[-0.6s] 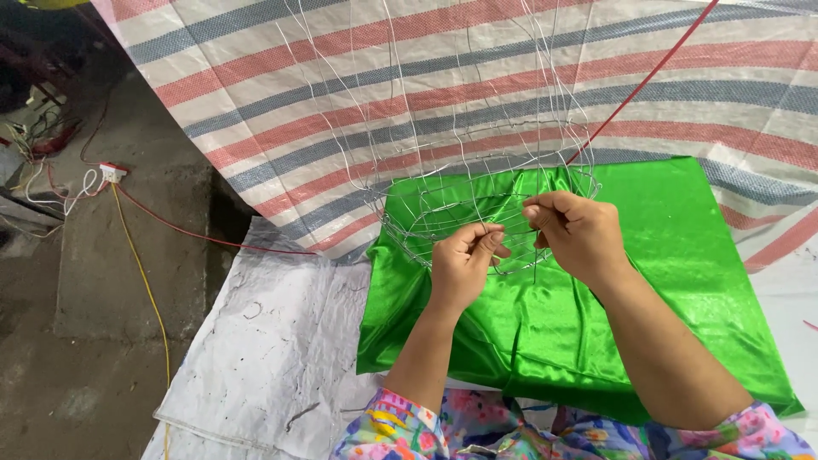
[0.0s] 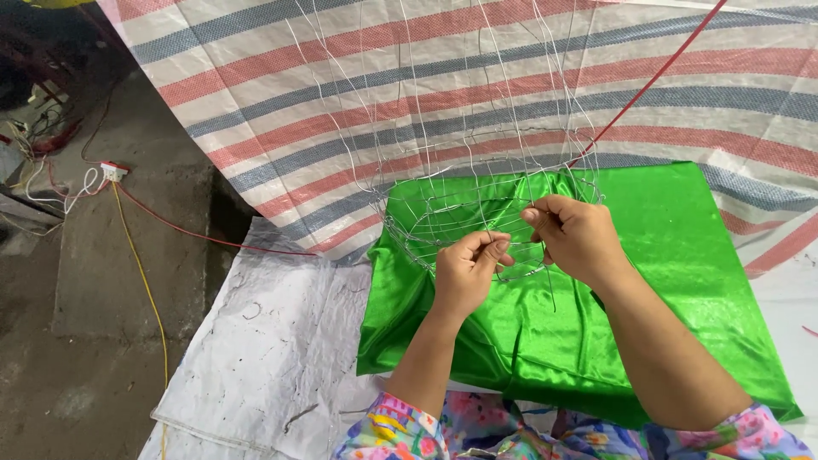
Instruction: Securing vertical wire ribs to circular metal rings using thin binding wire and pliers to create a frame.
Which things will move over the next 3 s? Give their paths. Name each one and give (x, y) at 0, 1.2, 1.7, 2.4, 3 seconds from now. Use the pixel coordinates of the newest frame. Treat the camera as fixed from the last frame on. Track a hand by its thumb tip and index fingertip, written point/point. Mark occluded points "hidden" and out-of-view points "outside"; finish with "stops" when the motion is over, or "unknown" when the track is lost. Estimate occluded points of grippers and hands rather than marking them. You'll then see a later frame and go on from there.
green satin cloth: (562, 294) (562, 294) (562, 294) (550, 285) (548, 282)
left hand: (504, 240)/(507, 239) (502, 247)/(490, 225) (436, 301)/(406, 282) (426, 303)/(418, 297) (409, 389)/(402, 394)

